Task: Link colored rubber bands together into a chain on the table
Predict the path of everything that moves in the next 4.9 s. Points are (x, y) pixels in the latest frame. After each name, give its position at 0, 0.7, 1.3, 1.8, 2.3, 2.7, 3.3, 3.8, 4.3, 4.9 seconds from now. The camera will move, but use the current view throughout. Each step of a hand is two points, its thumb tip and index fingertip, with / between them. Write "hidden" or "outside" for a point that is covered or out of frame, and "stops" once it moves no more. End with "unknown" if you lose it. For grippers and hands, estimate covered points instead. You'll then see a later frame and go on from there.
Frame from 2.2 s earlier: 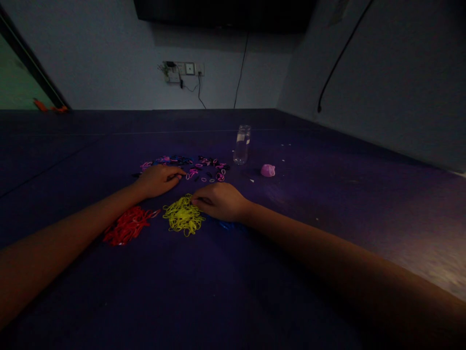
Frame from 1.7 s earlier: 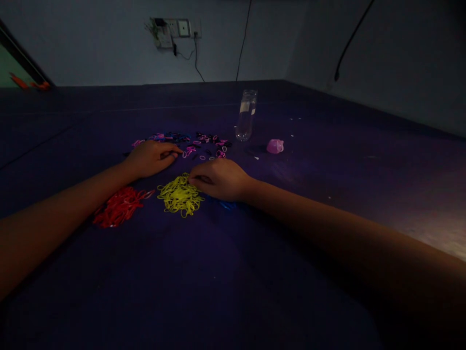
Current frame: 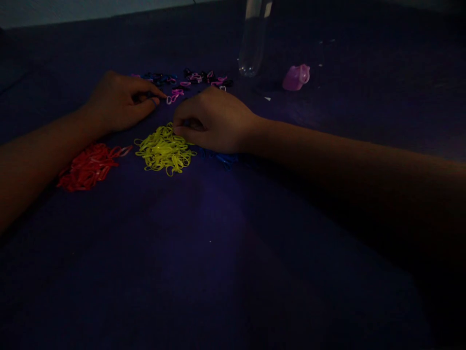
left hand: (161, 99)/(159, 96) (157, 103)/(167, 104) (156, 105)/(170, 105) (156, 105)/(170, 105) (156, 104)/(169, 106) (155, 103)/(168, 104) (156, 103)/(168, 104) (156, 103)/(166, 103) (157, 105)/(162, 102) (157, 104)/(161, 102)
right hand: (176, 129)/(179, 131) (179, 134)/(178, 141) (179, 137)/(181, 142) (180, 137)/(180, 142) (179, 134)/(177, 141) (179, 134)/(178, 140) stops

